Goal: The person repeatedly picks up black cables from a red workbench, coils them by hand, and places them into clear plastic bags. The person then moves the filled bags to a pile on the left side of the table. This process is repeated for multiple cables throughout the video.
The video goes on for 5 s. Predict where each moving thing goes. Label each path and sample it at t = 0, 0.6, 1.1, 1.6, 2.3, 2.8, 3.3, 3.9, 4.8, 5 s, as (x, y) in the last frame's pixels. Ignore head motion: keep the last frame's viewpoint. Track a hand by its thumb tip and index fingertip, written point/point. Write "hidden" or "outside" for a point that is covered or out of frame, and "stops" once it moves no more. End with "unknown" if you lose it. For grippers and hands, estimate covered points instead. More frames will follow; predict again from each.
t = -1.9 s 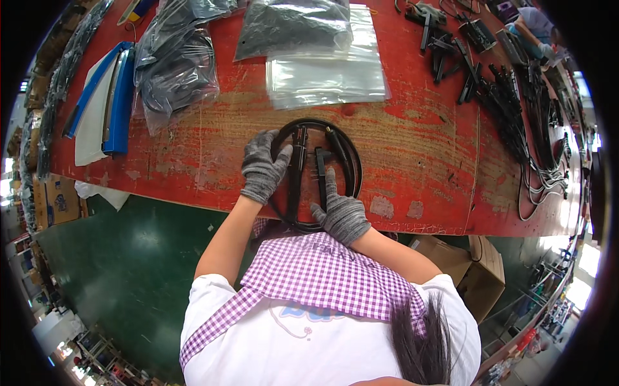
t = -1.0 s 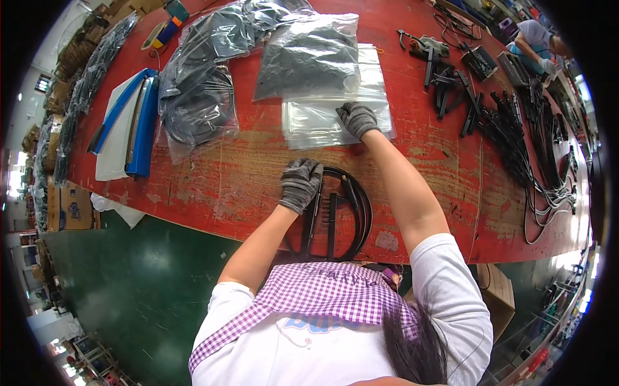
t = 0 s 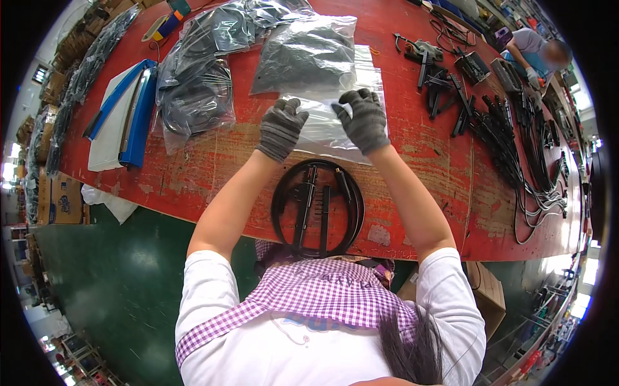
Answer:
black cable with clamp handle: (317, 208) (317, 208) (317, 208) (317, 208) (291, 198) (256, 16) (271, 14) stops
clear plastic bag: (331, 125) (334, 97) (328, 111) (334, 189) (292, 189) (254, 16) (270, 17) stops
black cable with clamp handle: hidden hidden hidden hidden hidden hidden hidden (494, 147) (384, 155) (313, 105)
left hand: (304, 120)/(303, 111) (285, 81)/(282, 74) (280, 127)/(287, 107) (279, 216)/(282, 201) (154, 227)/(151, 201) (173, 27)/(178, 15) (306, 208)/(309, 203) (312, 214)/(316, 210) (331, 157)/(339, 165) (165, 118)/(169, 128)
right hand: (336, 109)/(342, 104) (392, 97)/(391, 79) (355, 145)/(360, 121) (356, 242)/(348, 223) (403, 167)/(385, 136) (343, 0)/outside (474, 135)/(474, 131) (490, 139)/(492, 133) (446, 184)/(452, 181) (460, 198)/(466, 199)

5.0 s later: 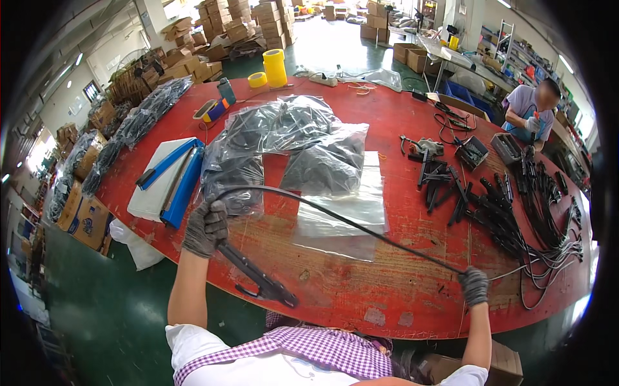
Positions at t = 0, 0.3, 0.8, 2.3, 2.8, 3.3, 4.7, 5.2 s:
black cable with clamp handle: (319, 207) (322, 304) (257, 211) (319, 287) (326, 289) stops
black wire brush: hidden hidden hidden hidden (456, 205) (439, 211) (328, 298) (328, 298)
left hand: (213, 199)/(215, 207) (337, 255)/(341, 265) (198, 198)/(201, 208) (326, 292)/(322, 263) (314, 288)/(309, 262) (316, 288)/(311, 262) (333, 233)/(334, 227) (310, 230)/(314, 223)
right hand: (454, 277)/(461, 277) (340, 304)/(354, 298) (428, 263)/(434, 266) (347, 279)/(351, 262) (412, 237)/(420, 230) (439, 224)/(445, 214) (353, 232)/(356, 232) (366, 234)/(369, 226)

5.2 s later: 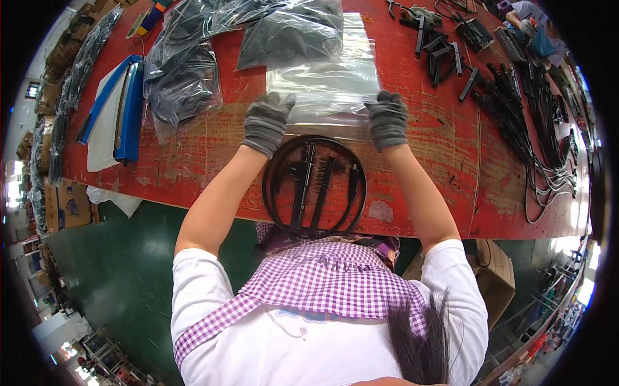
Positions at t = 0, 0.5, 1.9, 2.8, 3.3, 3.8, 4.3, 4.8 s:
black cable with clamp handle: (313, 187) (313, 187) (241, 1) stops
clear plastic bag: (327, 101) (329, 113) (247, 1) (241, 1) stops
clear plastic bag: hidden hidden (311, 154) (311, 154) (304, 128) (324, 99) (342, 99) (342, 99)
black cable with clamp handle: hidden hidden hidden hidden hidden (500, 128) (458, 172) (394, 101)
left hand: (283, 111)/(287, 102) (275, 143)/(284, 130) (145, 28)/(149, 24) (310, 70)/(307, 62) (305, 55)/(291, 48) (313, 100)/(319, 93) (423, 140)/(424, 138) (216, 92)/(219, 98)
right hand: (356, 108)/(358, 98) (366, 171)/(360, 146) outside (336, 101)/(337, 81) (385, 84)/(389, 80) (489, 107)/(488, 107) (379, 187)/(372, 181) (442, 143)/(447, 137)

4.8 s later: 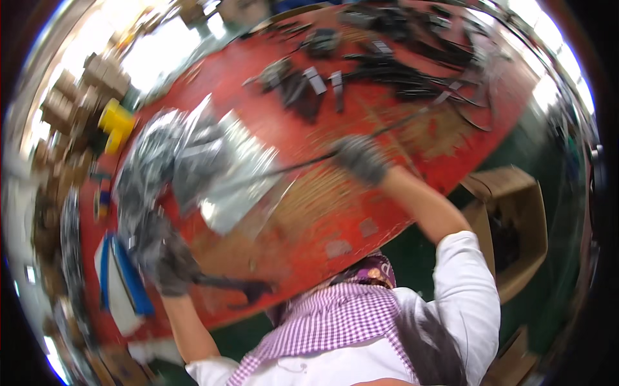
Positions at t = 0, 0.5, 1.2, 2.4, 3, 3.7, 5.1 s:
clear plastic bag: (253, 198) (253, 198) (253, 198) (253, 198) (253, 198) (253, 198) (242, 184)
black cable with clamp handle: (271, 174) (216, 275) (187, 270) (272, 264) (273, 261) (275, 260) (270, 263)
black wire brush: (338, 92) (338, 92) (338, 92) (338, 92) (338, 92) (348, 87) (274, 269)
left hand: (168, 241)/(171, 244) (206, 223)/(212, 218) (150, 252)/(160, 251) (253, 259)/(223, 253) (268, 263)/(245, 250) (268, 266)/(244, 256) (255, 234)/(249, 232)
right hand: (338, 164)/(339, 156) (257, 270)/(246, 256) (295, 234)/(300, 225) (295, 235)/(284, 218) (278, 237)/(269, 222) (348, 98)/(351, 101) (249, 175)/(257, 172)

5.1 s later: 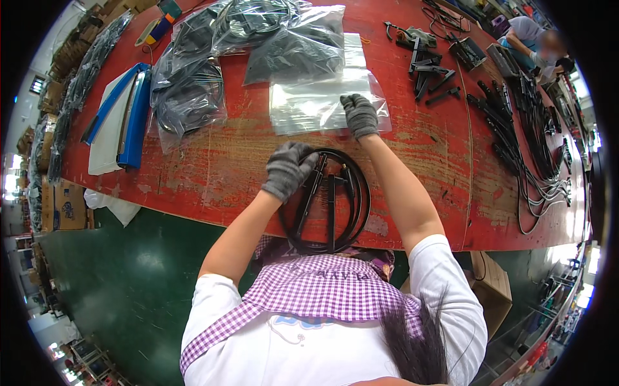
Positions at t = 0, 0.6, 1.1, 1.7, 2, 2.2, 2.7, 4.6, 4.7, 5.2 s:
clear plastic bag: (331, 102) (325, 109) (326, 111) (340, 147) (320, 195) (306, 183) (269, 104) (244, 17) stops
black cable with clamp handle: (324, 200) (321, 198) (321, 198) (321, 198) (321, 198) (299, 193) (266, 115) (247, 13) stops
black wire brush: (332, 210) (332, 210) (332, 210) (332, 210) (332, 210) (319, 202) (293, 115) hidden hidden hidden
black cable with clamp handle: hidden hidden hidden hidden hidden hidden hidden (494, 180) (497, 189) (384, 205)
left hand: (314, 158)/(306, 150) (318, 132)/(317, 125) (300, 133)/(306, 127) (282, 179)/(290, 166) (279, 240)/(280, 226) (256, 239)/(264, 228) (161, 56)/(172, 51) (344, 199)/(347, 193) (347, 191)/(351, 186) (358, 213)/(369, 206)
right hand: (341, 99)/(347, 102) (318, 108)/(328, 108) (335, 130)/(333, 118) (372, 203)/(363, 185) (356, 253)/(344, 239) (369, 222)/(354, 211) (342, 11)/(330, 8) (482, 174)/(485, 166) (471, 182)/(471, 173) (296, 236)/(284, 229)

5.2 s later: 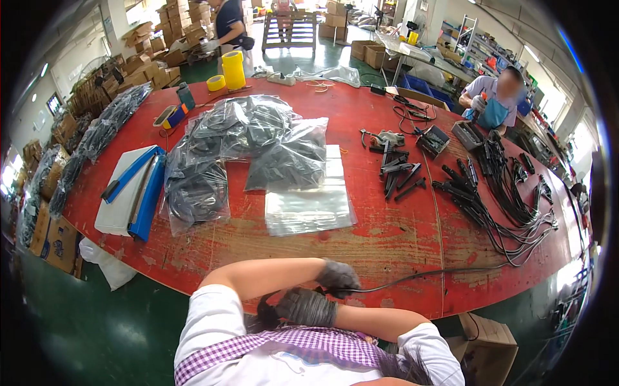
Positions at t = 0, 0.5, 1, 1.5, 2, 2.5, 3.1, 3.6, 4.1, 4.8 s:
black cable with clamp handle: (363, 289) (303, 197) (294, 247) (256, 229) (303, 241) (305, 270) (308, 279) (304, 287) stops
black wire brush: hidden hidden hidden hidden hidden hidden hidden (396, 189) (388, 217) (308, 293)
left hand: (341, 298)/(351, 293) (181, 205)/(186, 214) (279, 194)/(281, 219) (222, 181)/(223, 201) (306, 202)/(304, 220) (333, 310)/(324, 306) (315, 273)/(306, 246) (291, 286)/(284, 265) (292, 288)/(284, 265) (296, 286)/(290, 265)
right hand: (287, 315)/(277, 309) (410, 261)/(415, 262) (314, 208)/(325, 198) (365, 263)/(373, 262) (341, 210)/(333, 221) (336, 271)/(350, 264) (334, 266)/(333, 247) (387, 213)/(385, 215) (383, 244)/(385, 243) (316, 215)/(320, 212)

